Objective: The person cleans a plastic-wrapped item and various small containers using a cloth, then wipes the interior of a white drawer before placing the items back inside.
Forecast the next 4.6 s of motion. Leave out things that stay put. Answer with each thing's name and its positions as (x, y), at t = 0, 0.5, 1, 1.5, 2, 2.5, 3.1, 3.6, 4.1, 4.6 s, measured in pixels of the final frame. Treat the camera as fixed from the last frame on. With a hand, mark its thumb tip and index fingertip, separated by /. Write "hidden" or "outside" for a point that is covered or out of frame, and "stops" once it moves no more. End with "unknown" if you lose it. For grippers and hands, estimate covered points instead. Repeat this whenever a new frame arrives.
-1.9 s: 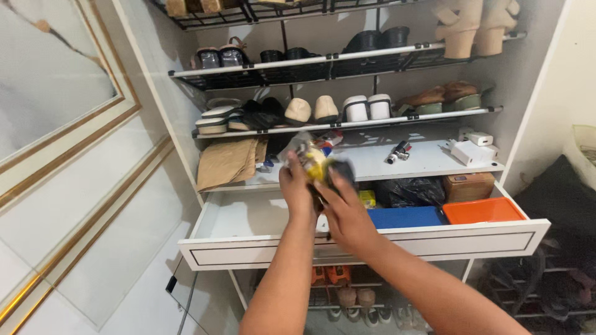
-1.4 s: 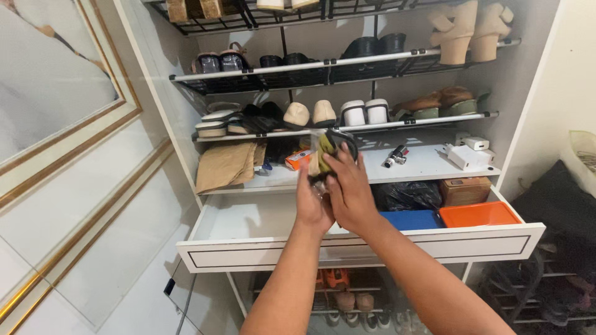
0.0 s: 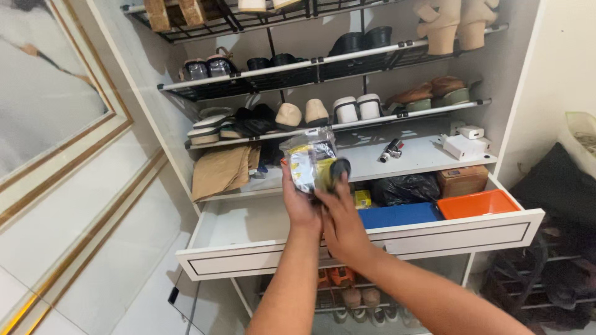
dark grey and yellow cloth: (332, 173) (321, 151) (317, 167) (390, 154) (391, 167) (391, 171) (389, 173) (391, 176) (404, 167) (425, 168)
clear plastic packet with yellow label: (309, 160) (319, 187) (311, 155) (342, 190) (356, 198) (351, 203) (349, 194) stops
left hand: (282, 165)/(305, 150) (306, 177)/(332, 166) (289, 165)/(319, 158) (341, 197)/(334, 186) (365, 201)/(342, 188) (348, 219)/(350, 186) (337, 202)/(349, 187) (341, 203)/(340, 197) stops
right hand: (331, 206)/(325, 188) (319, 173)/(311, 156) (317, 187)/(307, 175) (392, 143)/(388, 134) (393, 152)/(388, 145) (390, 157)/(383, 153) (388, 158)/(382, 152) (387, 158)/(381, 153) (407, 146)/(405, 142) (413, 137)/(419, 135)

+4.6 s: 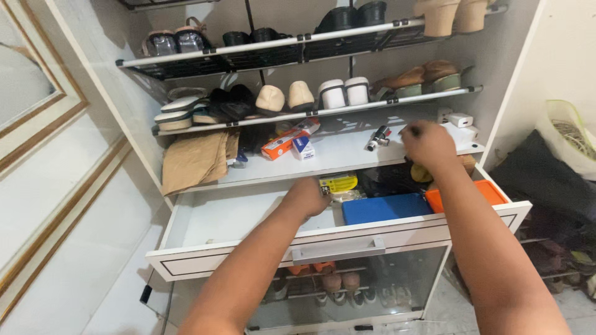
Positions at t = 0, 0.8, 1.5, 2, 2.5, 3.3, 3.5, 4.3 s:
dark grey and yellow cloth: (416, 160) (362, 166) (325, 127) (325, 132) (337, 151) (328, 147) (339, 157) (345, 139)
small chrome valve fitting: (379, 139) (351, 137) hidden hidden (332, 154) (325, 148) (324, 146) (312, 133)
left hand: (330, 198)/(322, 191) (350, 147)/(347, 144) (336, 158)/(336, 142) (331, 165)/(336, 153) (327, 165)/(329, 145) (326, 155)/(327, 143) (326, 152)/(325, 139) (326, 159)/(329, 145)
right hand: (406, 126)/(411, 124) (355, 154)/(360, 143) (329, 148)/(331, 136) (334, 150)/(333, 145) (333, 133)/(335, 130) (334, 135)/(338, 131) (333, 129)/(337, 127) (326, 155)/(320, 141)

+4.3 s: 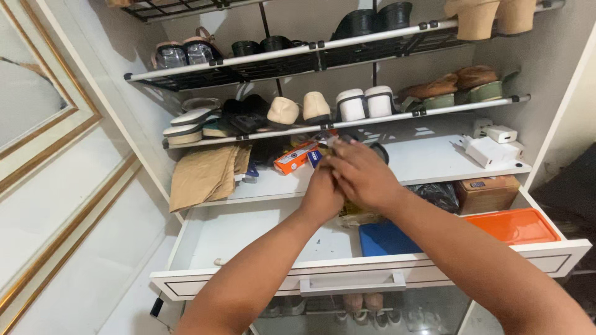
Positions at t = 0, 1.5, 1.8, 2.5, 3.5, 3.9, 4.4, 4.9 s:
dark grey and yellow cloth: (365, 156) (344, 151) (337, 147) (341, 146) (343, 145) (339, 155) (345, 175) (350, 173)
small chrome valve fitting: (328, 144) hidden (339, 166) (340, 164) (339, 164) (338, 161) (336, 155) (335, 149)
left hand: (343, 177)/(346, 161) (343, 173)/(342, 164) (343, 172)/(339, 162) (342, 170)/(339, 163) (344, 170)/(337, 166) (339, 166)/(337, 160) (347, 170)/(346, 159) (341, 156)/(330, 144)
right hand: (342, 175)/(335, 160) (348, 162)/(347, 162) (350, 149)/(346, 137) (351, 149)/(349, 137) (352, 148)/(351, 138) (342, 156)/(341, 148) (340, 165)/(340, 155) (351, 153)/(349, 142)

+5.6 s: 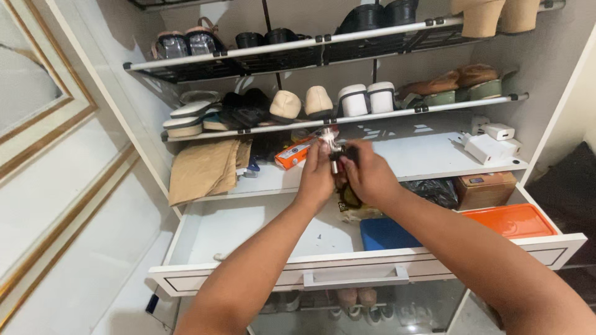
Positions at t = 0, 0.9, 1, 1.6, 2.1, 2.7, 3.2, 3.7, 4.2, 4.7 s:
dark grey and yellow cloth: (347, 177) (349, 182) (348, 179) (340, 162) (340, 165) (350, 176) (340, 162) (351, 160) stops
small chrome valve fitting: (332, 149) (325, 142) (327, 143) (331, 148) (331, 148) (330, 142) (339, 162) (347, 181) (345, 181) (324, 140)
left hand: (324, 148)/(332, 142) (322, 147)/(325, 141) (324, 148)/(327, 142) (325, 150)/(335, 158) (326, 151)/(335, 161) (328, 150)/(331, 146) (343, 163)/(346, 155) (347, 166)/(349, 176) (341, 163)/(349, 174) (326, 144)/(330, 134)
right hand: (344, 162)/(346, 141) (341, 166)/(341, 155) (345, 164)/(343, 155) (359, 174)/(343, 157) (364, 174)/(347, 159) (357, 144)/(357, 138) (356, 149)/(352, 146) (350, 161)/(357, 162) (346, 163)/(353, 163) (353, 163)/(371, 141)

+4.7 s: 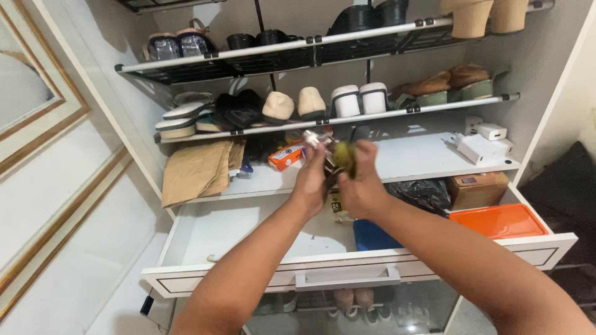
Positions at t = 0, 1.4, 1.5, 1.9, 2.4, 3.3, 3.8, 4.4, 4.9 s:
dark grey and yellow cloth: (340, 164) (353, 164) (352, 160) (348, 166) (341, 171) (335, 146) (336, 147) (374, 140) (363, 151)
small chrome valve fitting: (317, 142) (340, 149) (336, 148) (337, 151) (331, 147) (323, 140) (322, 141) (343, 156) (339, 152)
left hand: (318, 146)/(323, 135) (336, 144)/(328, 149) (333, 139)/(330, 144) (331, 141)/(327, 146) (325, 138)/(326, 144) (320, 143)/(327, 145) (311, 137)/(320, 142) (327, 144)/(331, 142) (318, 139)/(323, 146)
right hand: (347, 164)/(363, 141) (353, 142)/(344, 146) (350, 144)/(346, 140) (361, 133)/(358, 138) (347, 152)/(341, 143) (343, 153)/(338, 141) (341, 165)/(335, 153) (375, 132)/(381, 142) (366, 136)/(372, 145)

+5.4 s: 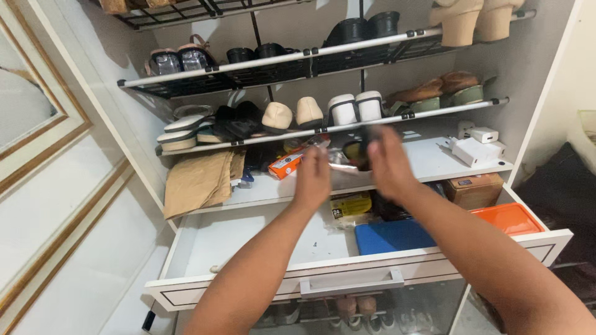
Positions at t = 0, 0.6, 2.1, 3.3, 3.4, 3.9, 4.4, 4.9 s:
dark grey and yellow cloth: (361, 149) (343, 164) (375, 153) (535, 192) (532, 197) (542, 189) (539, 190) (521, 194)
small chrome valve fitting: (338, 162) (328, 156) (340, 154) (486, 200) (491, 204) (489, 208) (487, 213) hidden
left hand: (325, 151)/(325, 158) (315, 145)/(318, 152) (346, 152)/(346, 152) (486, 215)/(477, 204) (486, 216)/(477, 203) (462, 217)/(458, 218) (498, 211)/(471, 221) (496, 221)/(475, 214)
right hand: (374, 137)/(376, 130) (346, 158)/(345, 146) (375, 129)/(379, 138) (529, 163)/(535, 157) (529, 168)/(534, 164) (560, 162)/(565, 159) (554, 161)/(558, 158) (515, 171)/(517, 161)

